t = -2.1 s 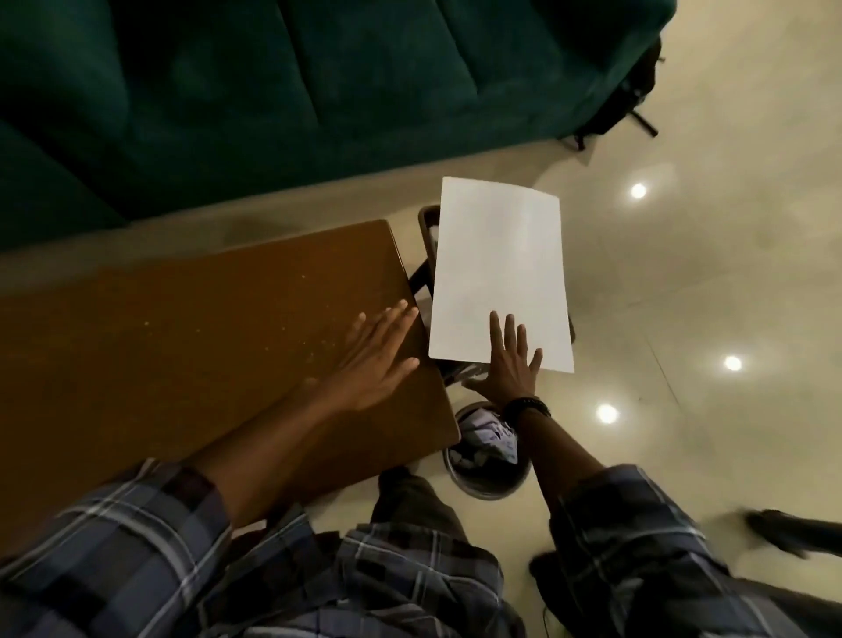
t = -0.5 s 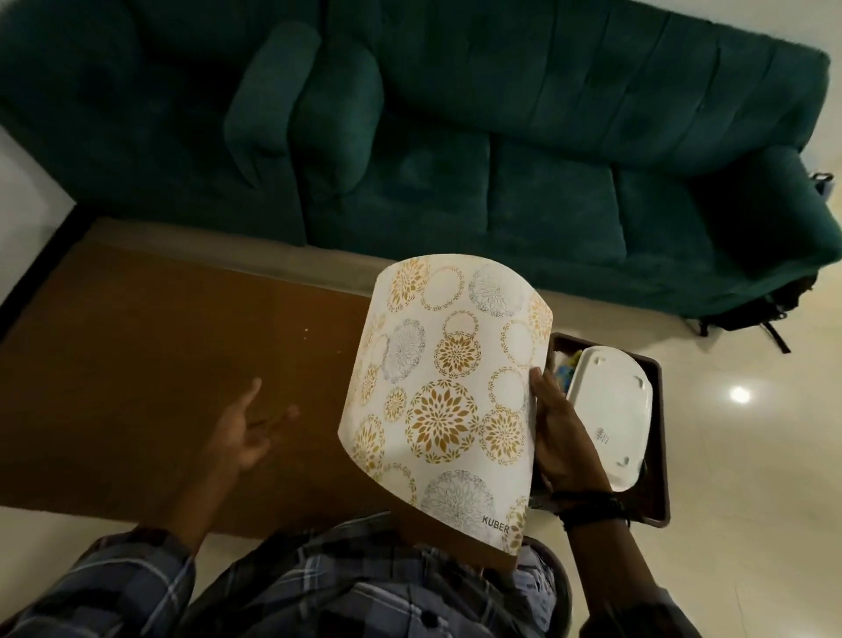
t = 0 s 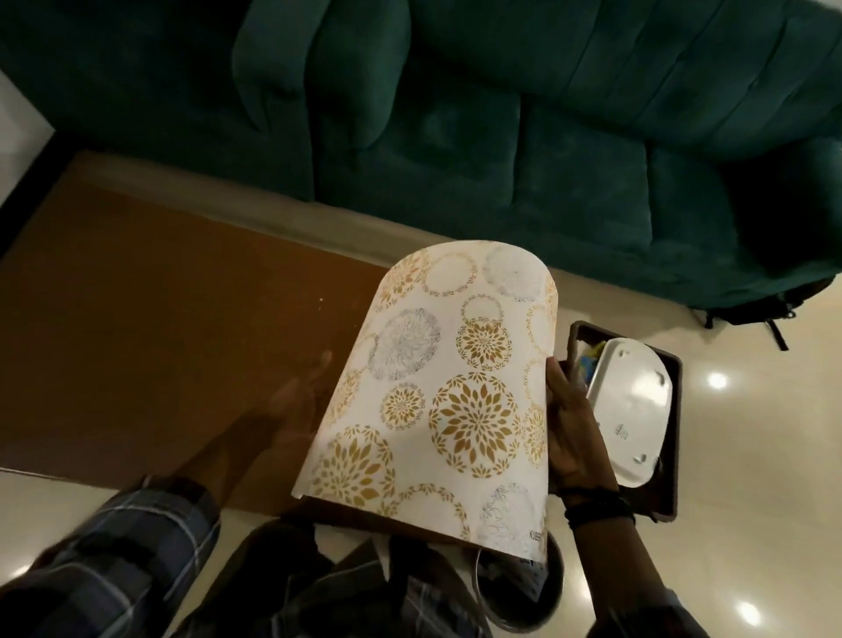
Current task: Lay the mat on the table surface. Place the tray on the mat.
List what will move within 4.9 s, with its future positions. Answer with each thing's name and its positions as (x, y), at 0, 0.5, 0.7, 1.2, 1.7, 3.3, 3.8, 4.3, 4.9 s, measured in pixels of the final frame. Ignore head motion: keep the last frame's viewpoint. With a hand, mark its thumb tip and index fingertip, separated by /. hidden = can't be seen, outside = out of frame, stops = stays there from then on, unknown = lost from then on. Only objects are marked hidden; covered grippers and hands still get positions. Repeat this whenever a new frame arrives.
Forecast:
white floral placemat: hidden (332, 399) (331, 383) (329, 382) (287, 370) stops
leaf-patterned serving tray: (631, 410) (631, 410) (631, 410) (631, 410) (631, 410) hidden (510, 365) (383, 396) (314, 387)

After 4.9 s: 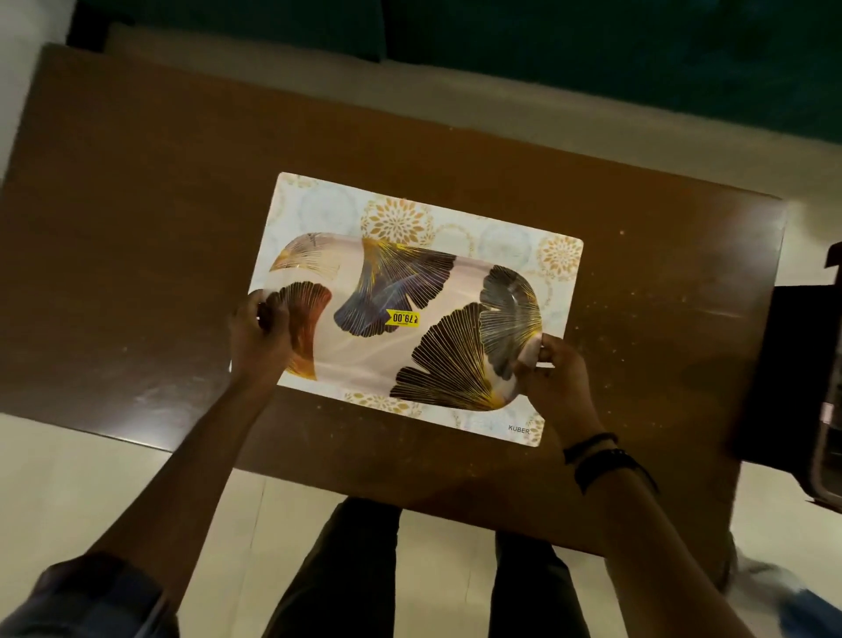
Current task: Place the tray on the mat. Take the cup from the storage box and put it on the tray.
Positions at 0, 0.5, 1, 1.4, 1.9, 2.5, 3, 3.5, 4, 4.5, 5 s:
leaf-patterned serving tray: (401, 322) (410, 319) (368, 309) stops
brown plastic storage box: (831, 381) (831, 381) (831, 381) (831, 381) outside (807, 348) (661, 330) (695, 335) stops
white cup: outside outside outside outside outside outside outside (744, 354) (625, 339) (624, 360) (503, 379)
white cup: outside outside outside outside outside outside outside outside (595, 389) (653, 432) (616, 411)
left hand: (281, 298)/(278, 297) (297, 313)/(301, 299) (507, 374)/(484, 320) (745, 451)/(738, 389) (827, 452)/(789, 408) (718, 444)/(705, 400) (577, 441)/(569, 406) (638, 392)/(688, 341) (632, 387)/(672, 328) (614, 372)/(663, 336) (485, 413)/(516, 341)
right hand: (518, 355)/(519, 350) (514, 360)/(528, 341) (645, 385)/(705, 364) outside outside outside (829, 450)/(794, 447) (667, 426)/(716, 390) (624, 420)/(665, 382) (661, 459)/(719, 430) (594, 437)/(647, 399)

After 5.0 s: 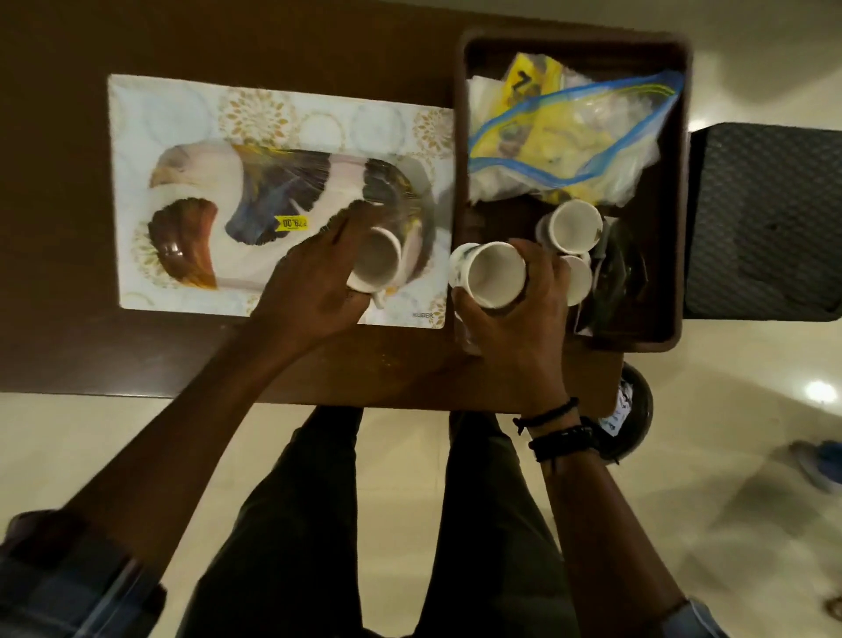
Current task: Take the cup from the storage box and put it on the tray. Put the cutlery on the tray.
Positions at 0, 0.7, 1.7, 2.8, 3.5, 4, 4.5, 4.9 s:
white cup: (374, 259) (259, 256) stops
white cup: (493, 275) (322, 264) (313, 264) stops
white cup: (574, 228) (574, 228) (574, 228) (380, 195) (253, 201) (248, 211) (238, 209) (238, 209)
white cup: (574, 279) (574, 279) (563, 279) (487, 230) (309, 196) (310, 211) (318, 212) (318, 212)
left hand: (354, 292)/(368, 212) (236, 282)/(266, 229) (472, 250)/(516, 201) (392, 216)/(356, 154) (282, 212)/(230, 184) (260, 230)/(248, 179) (356, 228)/(347, 174) (488, 280)/(480, 222)
right hand: (449, 292)/(497, 248) (293, 284)/(318, 238) (538, 280)/(594, 263) (446, 242)/(496, 205) (312, 219)/(304, 169) (323, 236)/(311, 184) (456, 251)/(478, 225) (604, 290)/(658, 274)

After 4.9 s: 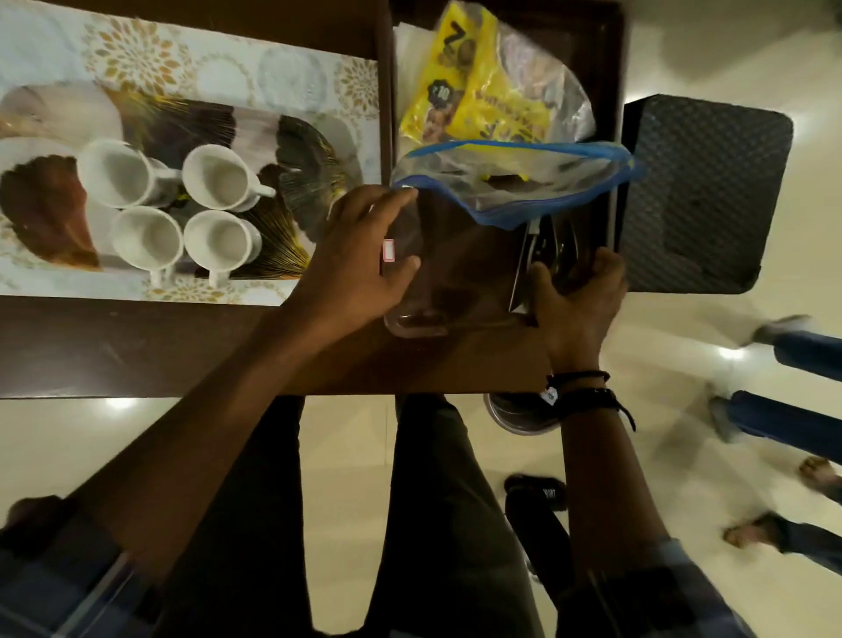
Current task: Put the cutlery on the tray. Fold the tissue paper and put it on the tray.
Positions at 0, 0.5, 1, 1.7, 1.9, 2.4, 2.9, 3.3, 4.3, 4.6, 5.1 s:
steel napkin holder: (546, 259) (511, 304) (251, 106) (172, 123) (190, 130) (190, 130) (190, 130) (190, 130) hidden hidden hidden
zip bag with yellow packets: (507, 125) (507, 125) (507, 125) (507, 125) (507, 125) (483, 131) (485, 240) (477, 243) (516, 214) stops
folded white tissues: (412, 59) (412, 59) (412, 59) (412, 59) (412, 59) (412, 59) (412, 59) (423, 87) hidden hidden hidden
left hand: (414, 259)/(405, 193) (388, 233)/(381, 187) (155, 214)/(154, 175) (126, 210)/(119, 168) (155, 191)/(145, 145) (328, 230)/(300, 169) (419, 278)/(416, 207) (419, 308)/(402, 202) unknown
right hand: (537, 268)/(590, 252) (509, 300)/(522, 291) (255, 131)/(261, 101) (159, 118)/(186, 60) (368, 43)/(400, 0) (493, 119)/(530, 64) (499, 104)/(511, 83) (429, 116)/(450, 28) unknown

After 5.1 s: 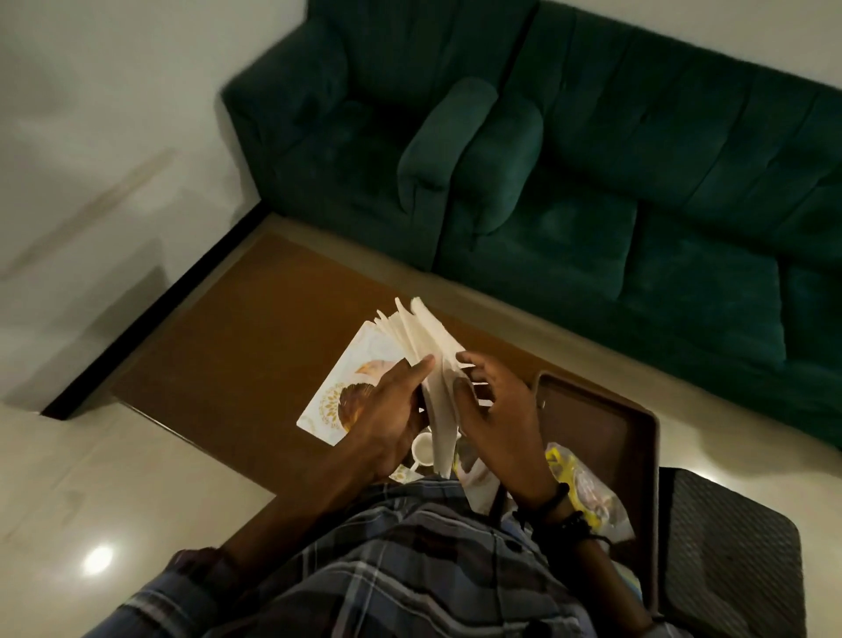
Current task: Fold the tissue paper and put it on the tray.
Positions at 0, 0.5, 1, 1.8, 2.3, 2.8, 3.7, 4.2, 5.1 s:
folded white tissues: (432, 362) (440, 371) (461, 367) (467, 367) (473, 374) (478, 362) (507, 364) (461, 365) (459, 372)
left hand: (431, 361)/(445, 359) (437, 367)/(448, 371) (459, 379)/(470, 371) (460, 387)/(457, 377) (462, 397)/(470, 383) (461, 394)/(462, 381) (464, 394)/(455, 372) (468, 402)/(455, 373) (471, 392)/(455, 382)
right hand: (449, 379)/(456, 353) (470, 393)/(472, 344) (473, 400)/(482, 357) (485, 412)/(480, 399) (495, 409)/(492, 377) (487, 415)/(491, 396) (536, 393)/(530, 377) (482, 420)/(488, 374) (487, 412)/(473, 403)

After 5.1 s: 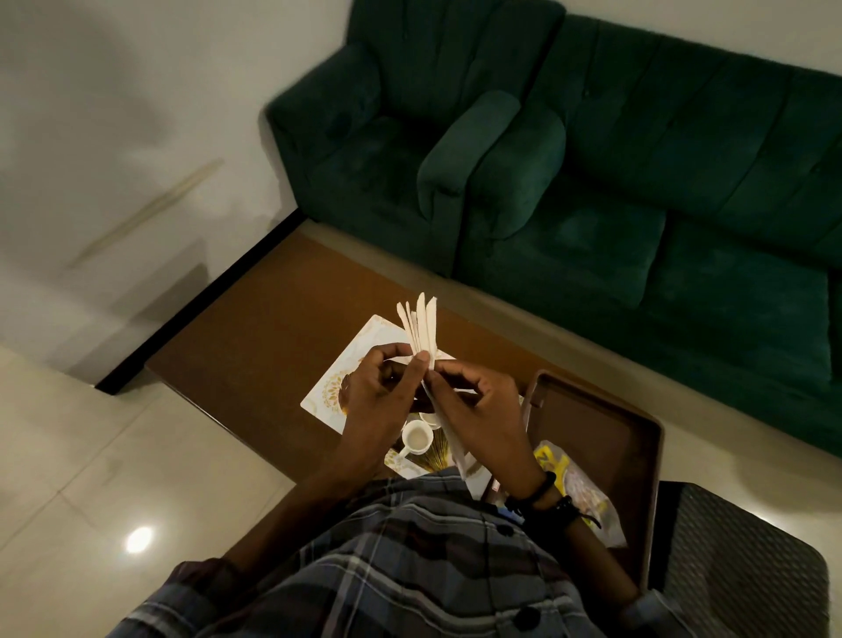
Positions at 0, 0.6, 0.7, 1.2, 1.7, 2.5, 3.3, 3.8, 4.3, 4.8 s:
folded white tissues: (421, 342) (432, 357) (426, 353) (427, 374) (428, 348) (421, 352) (414, 369) (401, 395) (405, 390) (427, 380)
left hand: (422, 355)/(412, 349) (412, 354)/(407, 350) (413, 354)/(409, 349) (407, 344)/(404, 349) (384, 313)/(403, 319) (389, 295)/(393, 309) (378, 292)/(374, 308) (370, 373)/(372, 361) (374, 392)/(377, 383) (399, 373)/(411, 365)
right hand: (433, 373)/(423, 365) (459, 358)/(457, 358) (443, 366)/(441, 366) (446, 368)/(437, 356) (434, 358)/(431, 342) (428, 356)/(433, 340) (410, 378)/(410, 352) (406, 426)/(403, 418) (430, 414)/(431, 400) (451, 397)/(450, 382)

